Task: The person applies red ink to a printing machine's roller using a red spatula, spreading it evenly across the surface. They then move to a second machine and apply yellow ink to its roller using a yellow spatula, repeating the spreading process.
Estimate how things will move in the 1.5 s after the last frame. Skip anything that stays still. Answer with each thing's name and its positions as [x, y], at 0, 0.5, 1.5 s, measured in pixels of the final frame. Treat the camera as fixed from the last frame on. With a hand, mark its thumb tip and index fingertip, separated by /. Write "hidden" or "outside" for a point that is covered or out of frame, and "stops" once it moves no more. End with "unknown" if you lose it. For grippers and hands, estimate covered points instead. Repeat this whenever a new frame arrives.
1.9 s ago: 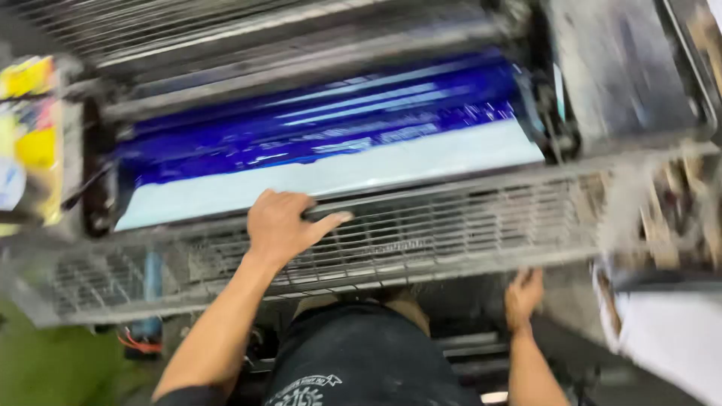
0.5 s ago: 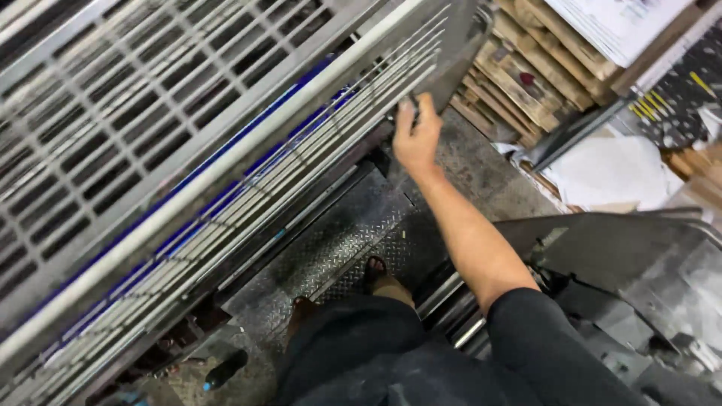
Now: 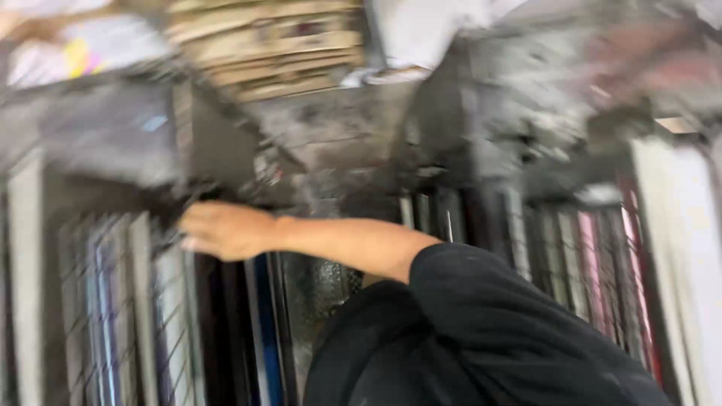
right hand: [188, 241]/[188, 227] [461, 87]/[483, 78] [466, 100]/[484, 105]

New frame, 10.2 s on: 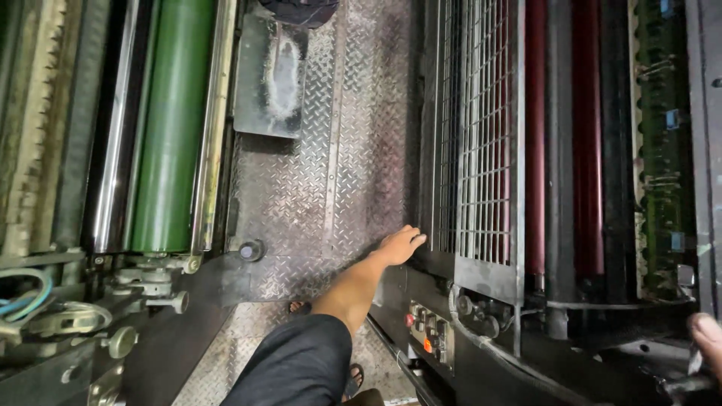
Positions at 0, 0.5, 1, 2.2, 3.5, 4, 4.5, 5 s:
left hand: [424, 238]/[419, 232] [428, 236]/[423, 232] [353, 259]/[347, 251] [336, 145]/[330, 132] outside outside outside outside

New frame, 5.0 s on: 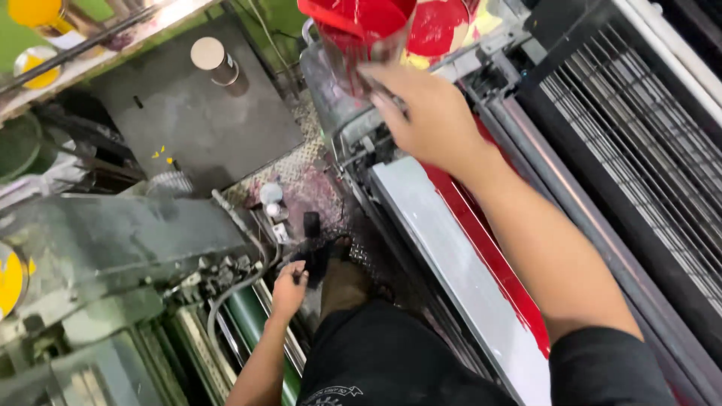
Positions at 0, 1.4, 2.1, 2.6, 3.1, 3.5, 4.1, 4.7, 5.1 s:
red ink spatula: [333, 19] outside [370, 26] outside outside [411, 67] [568, 319] [584, 326] [616, 364]
left hand: [306, 273]/[303, 264] [299, 122]/[287, 86] [279, 161]/[279, 134] [275, 179]/[278, 160] [285, 187]/[289, 167] [296, 192]/[300, 173] [327, 244]/[329, 228] [340, 281]/[343, 262] [349, 283]/[353, 264]
right hand: [375, 103]/[365, 72] outside [393, 101]/[366, 108] [404, 87]/[424, 63] [406, 80]/[396, 81] [439, 134]/[411, 146] [611, 360]/[620, 351] [650, 367]/[644, 353] outside

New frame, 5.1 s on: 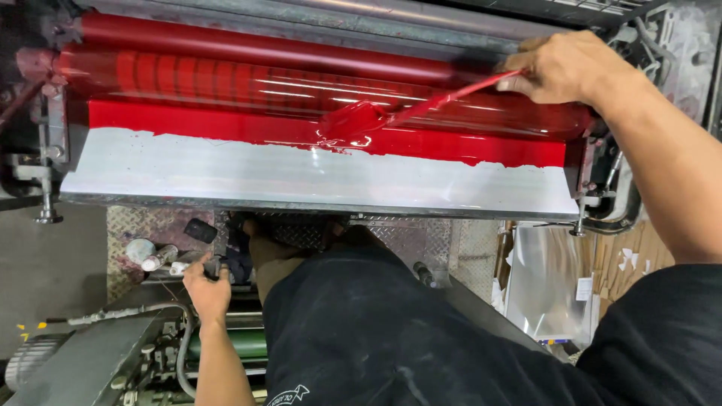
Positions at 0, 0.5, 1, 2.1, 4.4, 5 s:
red ink spatula: [420, 109] [423, 111] [461, 114] [435, 137] [560, 160] [537, 151]
left hand: [225, 268]/[209, 253] [229, 271]/[213, 258] [230, 252]/[218, 234] [208, 226]/[200, 213] unknown
right hand: [506, 87]/[500, 70] [478, 96]/[469, 78] [548, 118]/[554, 104] [468, 149]/[460, 130] [604, 177]/[608, 166] [575, 160]/[564, 150]

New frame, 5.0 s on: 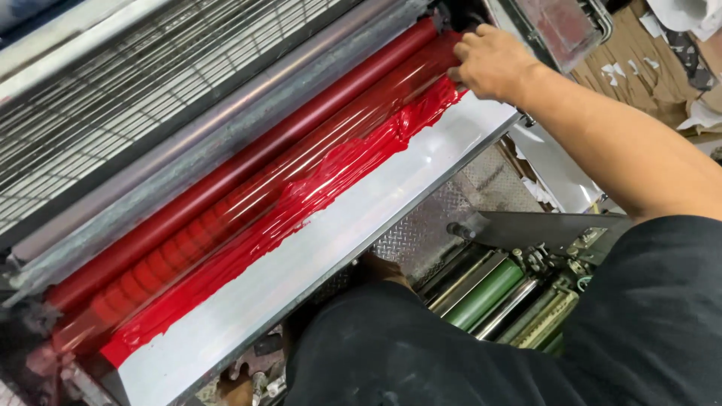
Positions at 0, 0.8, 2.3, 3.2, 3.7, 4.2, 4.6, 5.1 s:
red ink spatula: [438, 97] [268, 224] [203, 275] [382, 128] [392, 123] [403, 117] [292, 192] [166, 297]
left hand: [246, 373]/[232, 371] outside outside [223, 403]/[220, 403] [250, 366]/[239, 364] [245, 364]/[234, 363] [236, 380]/[226, 379] [248, 398]/[239, 401]
right hand: [469, 81]/[456, 79] [296, 206]/[306, 199] [189, 256]/[199, 248] [387, 106]/[393, 103] unknown

